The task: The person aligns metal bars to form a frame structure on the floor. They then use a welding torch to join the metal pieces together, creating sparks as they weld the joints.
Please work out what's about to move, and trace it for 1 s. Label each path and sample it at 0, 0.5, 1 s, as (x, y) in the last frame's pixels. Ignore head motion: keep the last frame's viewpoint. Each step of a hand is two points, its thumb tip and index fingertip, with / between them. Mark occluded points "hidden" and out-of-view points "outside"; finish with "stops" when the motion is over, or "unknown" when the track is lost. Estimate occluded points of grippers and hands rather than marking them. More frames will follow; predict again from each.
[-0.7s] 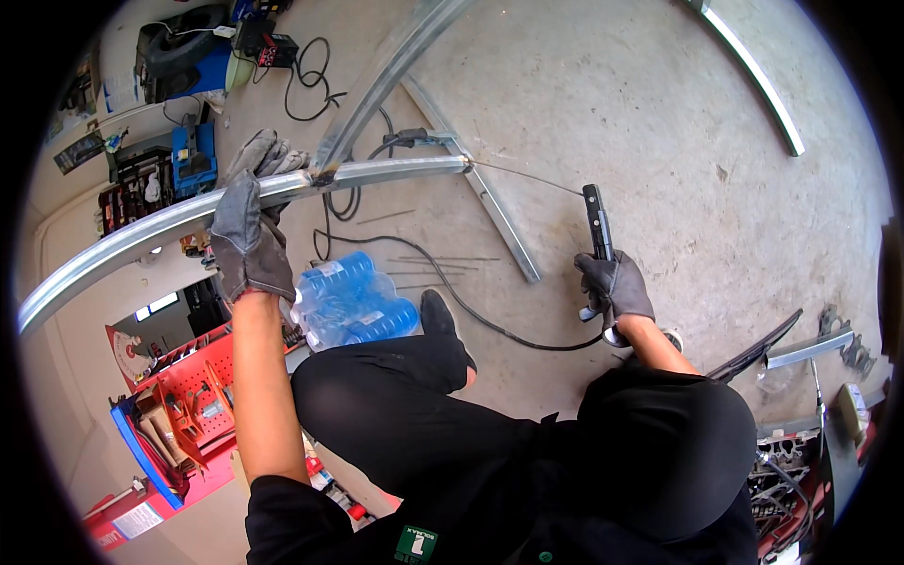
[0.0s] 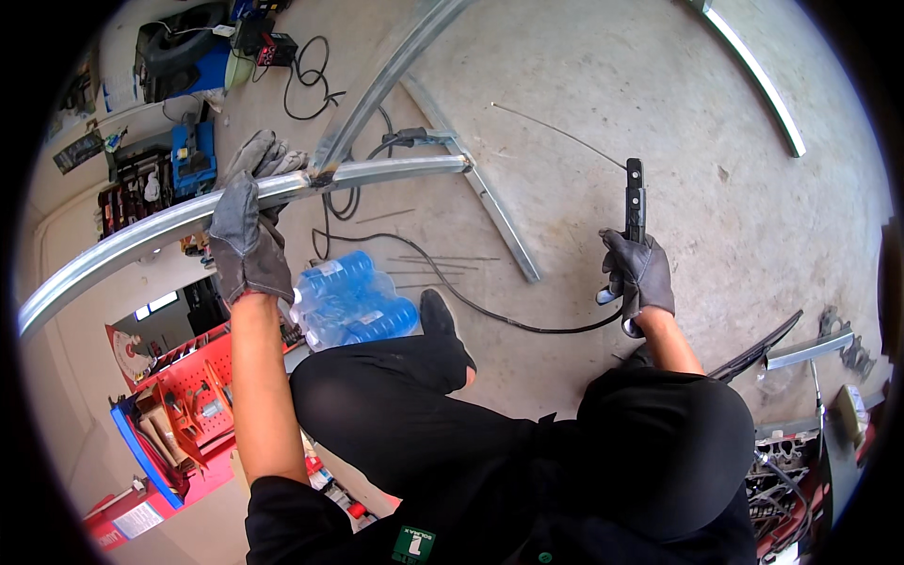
black welding electrode holder with rod: (636, 222) (647, 253) (398, 330)
left hand: (242, 197)/(256, 181) (268, 165)/(279, 136) (345, 250)/(356, 241)
right hand: (606, 233)/(608, 248) (638, 271)/(649, 288) (737, 222)/(758, 260)

